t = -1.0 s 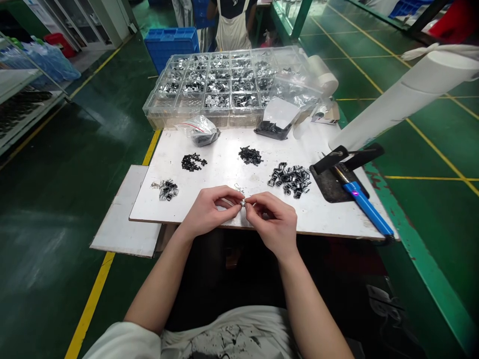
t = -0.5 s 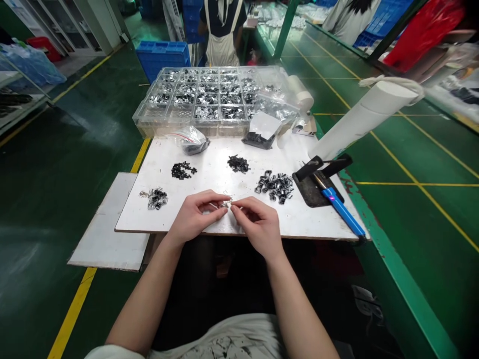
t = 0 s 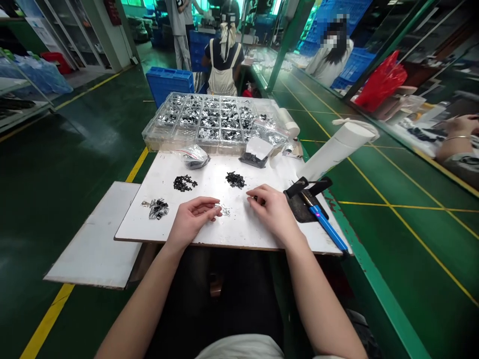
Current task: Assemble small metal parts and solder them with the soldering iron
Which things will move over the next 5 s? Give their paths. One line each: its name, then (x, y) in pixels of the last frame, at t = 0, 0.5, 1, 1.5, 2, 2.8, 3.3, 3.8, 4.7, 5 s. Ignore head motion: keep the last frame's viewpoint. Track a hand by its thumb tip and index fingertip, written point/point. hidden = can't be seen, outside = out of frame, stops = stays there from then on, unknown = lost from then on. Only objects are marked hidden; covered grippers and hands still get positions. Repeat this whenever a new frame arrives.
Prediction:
small silver metal part: (219, 206) (223, 211) (225, 214) (226, 212) (227, 214) (226, 217) stops
tiny black piece: hidden hidden (239, 189) (231, 211) (232, 214) hidden hidden hidden hidden hidden
left hand: (222, 208)/(220, 202) (227, 217)/(226, 209) (229, 220)/(227, 212) (229, 218)/(226, 210) (230, 221)/(229, 211) (230, 222)/(228, 215) (227, 222)/(231, 217) (227, 221)/(232, 217) (227, 222)/(231, 220) (225, 222)/(228, 220)
right hand: (250, 198)/(244, 196) (242, 188)/(240, 190) (242, 193)/(242, 196) (234, 213)/(232, 209) (234, 218)/(233, 215) (229, 219)/(228, 216) (227, 221)/(227, 215) (227, 221)/(228, 215) (226, 223)/(229, 217) (226, 225)/(226, 217)

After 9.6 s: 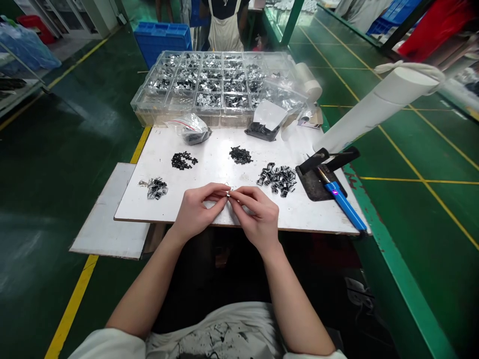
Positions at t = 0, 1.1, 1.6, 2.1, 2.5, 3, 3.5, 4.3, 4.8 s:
blue soldering iron: (338, 196) (338, 196) (335, 192) (312, 203) (285, 216) (283, 213) (281, 212) stops
right hand: (235, 200)/(226, 192) (233, 199)/(227, 196) (337, 200)/(341, 195) unknown

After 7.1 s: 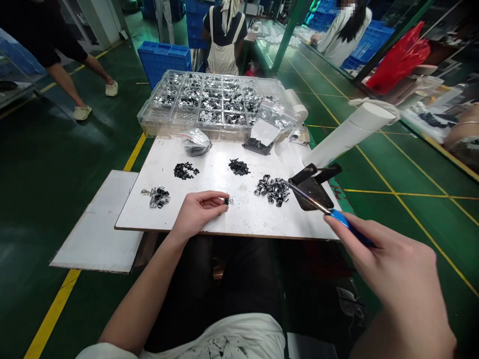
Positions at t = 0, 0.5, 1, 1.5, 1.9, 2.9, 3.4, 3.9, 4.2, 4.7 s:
blue soldering iron: (341, 219) (324, 203) (325, 206) stops
small silver metal part: (226, 201) (225, 202) (225, 200) (235, 221) (235, 222) (222, 197) (229, 203) stops
left hand: (230, 208)/(228, 197) (230, 209)/(228, 197) (231, 205)/(227, 200) (238, 226)/(237, 222) (238, 229)/(238, 225) (228, 201)/(225, 192) (233, 211)/(230, 199) stops
right hand: (330, 224)/(334, 218) (324, 209)/(328, 205) (312, 199)/(314, 191) (199, 183)/(197, 184) (194, 176)/(194, 181) (238, 206)/(240, 201) (235, 206)/(233, 205) stops

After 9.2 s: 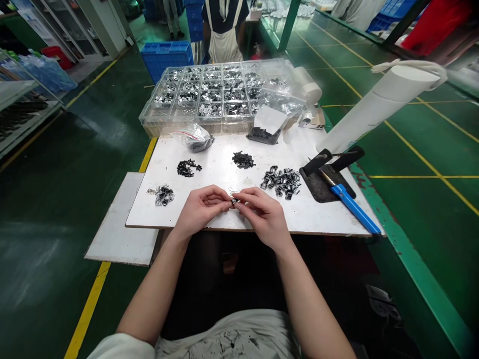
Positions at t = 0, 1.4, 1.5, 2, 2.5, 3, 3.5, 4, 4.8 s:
small silver metal part: (233, 202) (232, 200) (233, 201) (234, 199) (236, 242) (239, 235) (242, 201) (238, 198) (238, 200)
left hand: (235, 205)/(229, 200) (235, 206)/(230, 198) (235, 206)/(230, 197) (233, 204)/(232, 196) (228, 243)/(231, 234) (237, 242)/(241, 232) (246, 206)/(247, 194) (242, 205)/(242, 194) (243, 208)/(242, 194)
right hand: (238, 204)/(230, 197) (239, 203)/(228, 197) (239, 203)/(228, 197) (240, 206)/(233, 199) (243, 249)/(243, 239) (245, 245)/(241, 235) (245, 200)/(248, 195) (243, 203)/(244, 199) (303, 195)/(305, 188)

